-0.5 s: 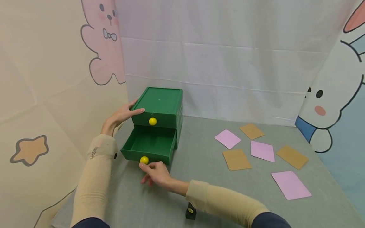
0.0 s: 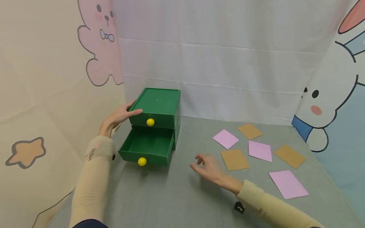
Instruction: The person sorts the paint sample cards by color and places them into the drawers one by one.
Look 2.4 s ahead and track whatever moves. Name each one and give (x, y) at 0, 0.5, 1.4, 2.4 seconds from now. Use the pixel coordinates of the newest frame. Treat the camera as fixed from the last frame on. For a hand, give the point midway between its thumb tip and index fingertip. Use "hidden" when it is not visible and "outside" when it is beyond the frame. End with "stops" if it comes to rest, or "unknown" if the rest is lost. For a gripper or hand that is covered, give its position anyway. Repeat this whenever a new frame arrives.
brown paint sample card: (235, 160) (232, 158) (228, 156) (193, 142)
right hand: (191, 163) (228, 158) (228, 160) (195, 146)

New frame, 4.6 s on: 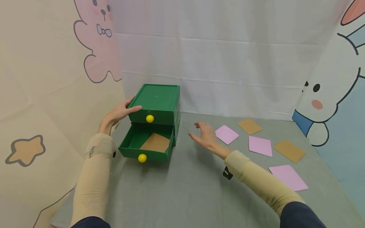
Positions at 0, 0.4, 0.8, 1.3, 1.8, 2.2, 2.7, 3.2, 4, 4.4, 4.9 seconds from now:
brown paint sample card: (290, 151) (290, 151) (290, 151) (287, 147) (286, 147) (287, 148) (286, 148) (284, 142) (266, 133) (237, 129) (195, 131)
right hand: (190, 129) (224, 127) (266, 133) (286, 146) (286, 147) (287, 148) (287, 149) (286, 142) (267, 134) (238, 130) (195, 133)

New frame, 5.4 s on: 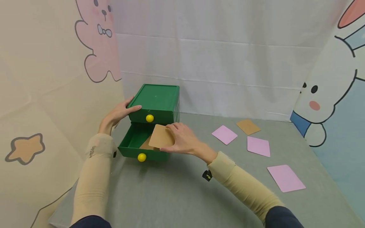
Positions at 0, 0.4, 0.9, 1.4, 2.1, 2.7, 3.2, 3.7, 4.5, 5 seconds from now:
brown paint sample card: (161, 137) (153, 136) (153, 140) (157, 143) stops
brown paint sample card: (248, 127) (248, 127) (248, 127) (248, 127) (247, 127) (246, 127) (244, 130) (243, 130) (243, 129) (239, 122)
right hand: (163, 139) (153, 138) (153, 138) (205, 124) (247, 132) (243, 134) (243, 134) (245, 132) (245, 137) (242, 127)

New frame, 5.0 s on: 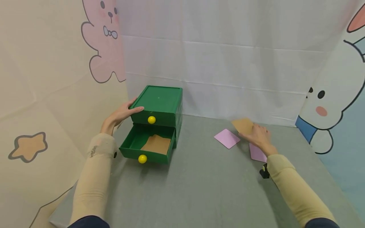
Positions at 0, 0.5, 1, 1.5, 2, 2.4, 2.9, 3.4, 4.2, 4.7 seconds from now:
brown paint sample card: (243, 126) (226, 125) (206, 127) (184, 134) (160, 138) (149, 136) (147, 139) stops
right hand: (245, 130) (231, 128) (212, 130) (191, 137) (169, 141) (158, 139) (154, 143) (136, 175) (134, 161) (135, 160)

